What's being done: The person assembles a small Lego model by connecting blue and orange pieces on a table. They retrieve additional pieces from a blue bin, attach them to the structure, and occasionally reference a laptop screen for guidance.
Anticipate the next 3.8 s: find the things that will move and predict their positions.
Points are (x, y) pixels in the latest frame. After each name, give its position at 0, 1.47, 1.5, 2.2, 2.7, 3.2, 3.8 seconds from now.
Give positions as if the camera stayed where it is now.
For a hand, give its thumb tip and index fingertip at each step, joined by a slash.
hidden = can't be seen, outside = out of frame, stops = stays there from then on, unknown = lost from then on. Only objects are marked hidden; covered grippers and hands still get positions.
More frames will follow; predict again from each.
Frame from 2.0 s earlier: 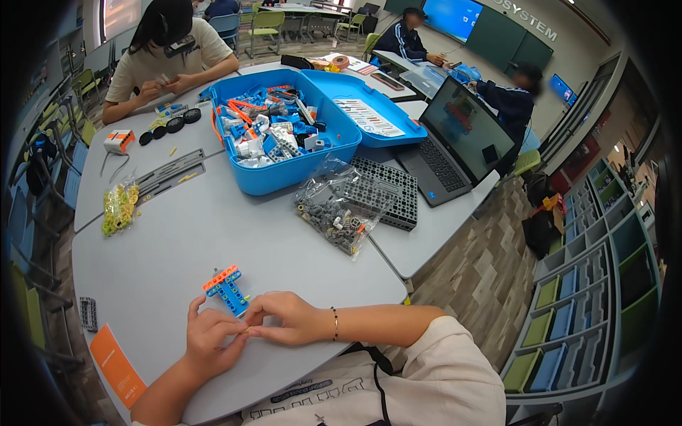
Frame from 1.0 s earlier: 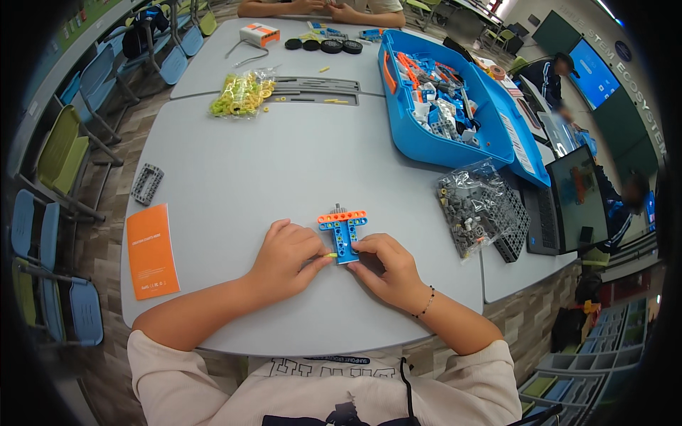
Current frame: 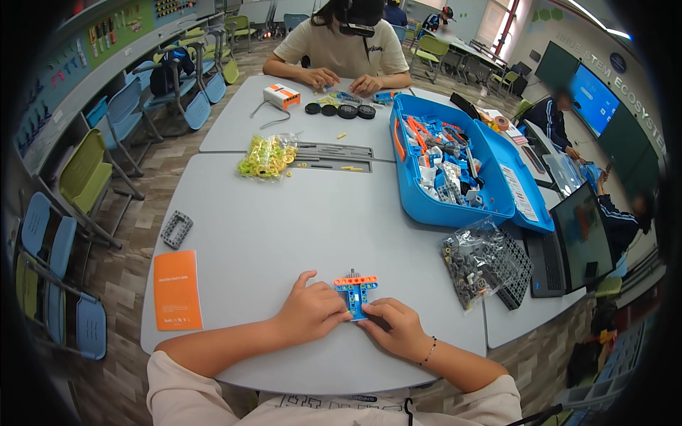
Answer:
short yellow axle: (350, 316) (334, 316) stops
left hand: (345, 317)/(335, 315) (333, 325)/(328, 318) stops
right hand: (362, 324)/(364, 308) (375, 134)/(375, 131) (375, 134)/(375, 131) (372, 131)/(373, 128) (371, 132)/(372, 129) (371, 132)/(372, 129) (359, 142)/(360, 132)

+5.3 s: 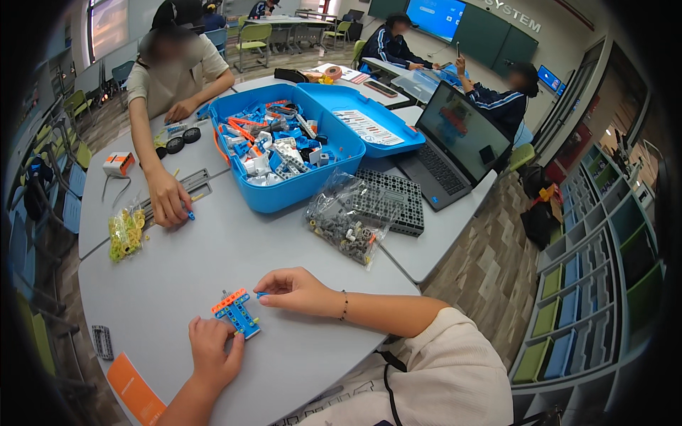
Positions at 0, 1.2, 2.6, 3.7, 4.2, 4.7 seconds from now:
small blue connector: (261, 294) (264, 310) (257, 318) stops
right hand: (261, 302)/(255, 292) (265, 310)/(257, 304) (261, 320)/(256, 315) (258, 324)/(254, 321) (261, 323)/(256, 320) (263, 321)/(258, 317)

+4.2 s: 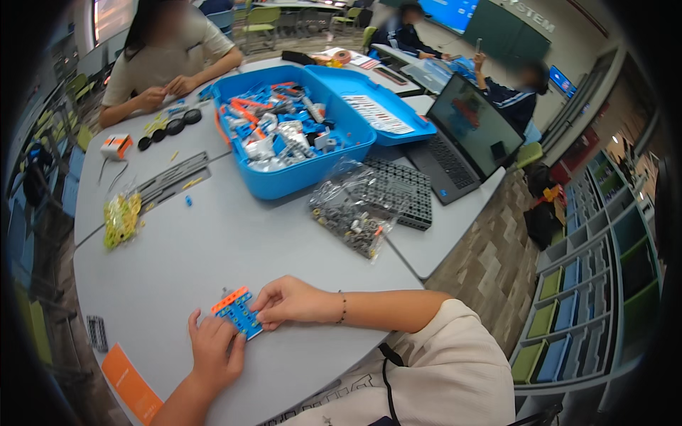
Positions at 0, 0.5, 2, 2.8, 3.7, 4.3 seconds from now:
left hand: (241, 338)/(235, 340) (241, 337)/(237, 339) (249, 340)/(243, 341) (247, 340)/(242, 339) (220, 322)/(214, 323) (173, 230)/(172, 213)
right hand: (259, 316)/(253, 312) (261, 314)/(256, 310) (276, 325)/(266, 315) (272, 325)/(260, 312) (257, 323)/(253, 308) (266, 316)/(260, 304)

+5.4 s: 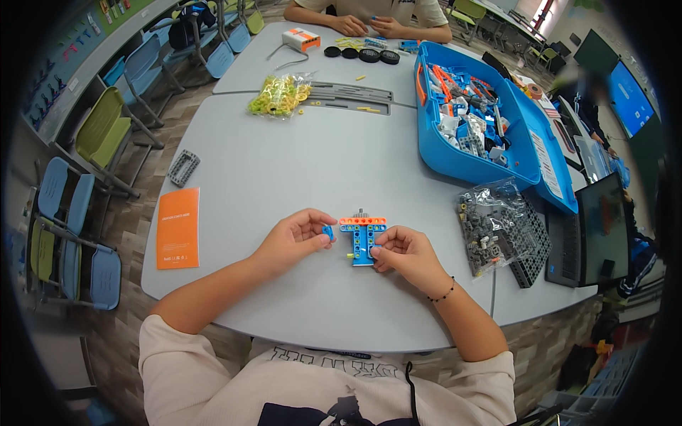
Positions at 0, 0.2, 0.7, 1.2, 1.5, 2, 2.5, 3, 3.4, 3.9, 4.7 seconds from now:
blue and orange Lego assembly: (362, 239) (363, 239) (361, 241) (359, 243) (358, 245) (356, 249) (354, 248) (352, 245) (341, 239) stops
small blue connector: (375, 250) (375, 251) (375, 255) (374, 257) (373, 259) (370, 263) (367, 263) (365, 259) (351, 253) hidden hidden
small blue connector: (328, 231) (336, 247) (341, 251) (341, 253) (340, 256) (342, 257) (342, 257) (341, 256) (333, 252) hidden hidden
left hand: (329, 236)/(334, 220) (335, 254)/(342, 239) (337, 262)/(342, 247) (338, 267)/(340, 251) (336, 268)/(337, 253) (337, 272)/(340, 257) (337, 272)/(337, 257) (333, 270)/(334, 253) (322, 255)/(318, 246) (320, 255)/(315, 243) (322, 251)/(312, 233)
right hand: (373, 251)/(375, 247) (374, 255)/(375, 246) (373, 270)/(373, 249) (370, 268)/(373, 253) (370, 270)/(373, 254) (367, 272)/(371, 261) (365, 274)/(367, 257) (364, 273)/(365, 254) (352, 259)/(356, 251) (345, 261)/(350, 259) (345, 259)/(351, 255)

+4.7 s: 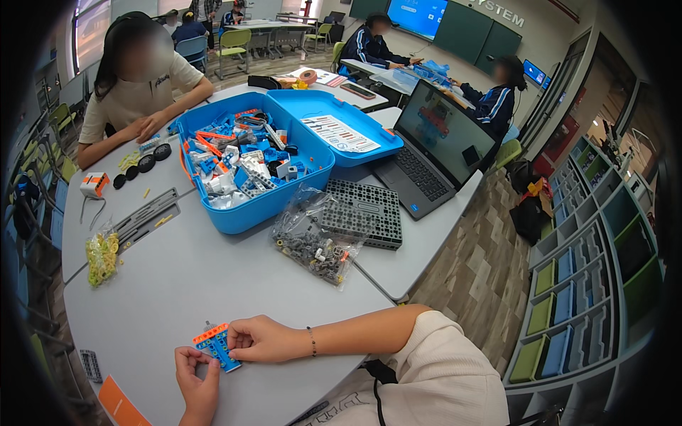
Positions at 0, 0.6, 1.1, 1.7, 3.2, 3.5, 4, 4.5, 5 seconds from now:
left hand: (215, 361)/(197, 354) (217, 364)/(199, 355) (217, 365)/(199, 356) (226, 366)/(209, 357) (217, 374)/(206, 364) (213, 371)/(205, 361) (204, 373)/(199, 364) (206, 379)/(201, 366) (208, 383)/(197, 367)
right hand: (232, 356)/(234, 348) (233, 357)/(235, 348) (234, 356)/(236, 347) (243, 356)/(244, 347) (279, 307)/(274, 295) (397, 179)/(401, 172) (418, 196)/(423, 188) (418, 199)/(426, 189) (418, 199)/(435, 186)

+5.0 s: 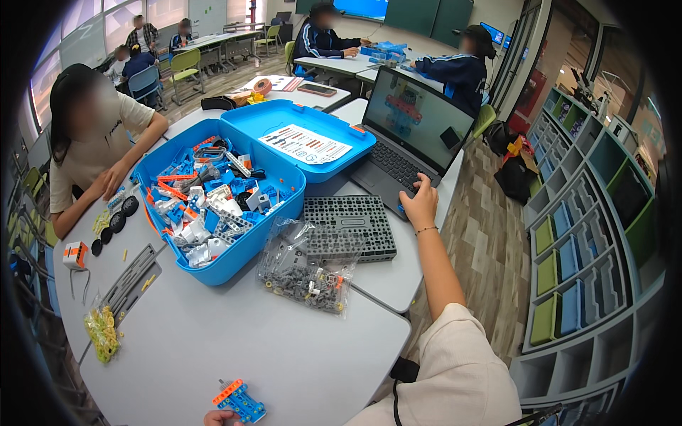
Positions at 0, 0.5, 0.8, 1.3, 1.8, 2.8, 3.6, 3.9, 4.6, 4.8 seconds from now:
right hand: (403, 193)/(418, 176) (404, 194)/(414, 180) (404, 194)/(414, 180) (403, 193)/(413, 180) (403, 193)/(413, 181) (404, 193)/(413, 181) (404, 193)/(413, 181) (404, 193)/(411, 189) stops

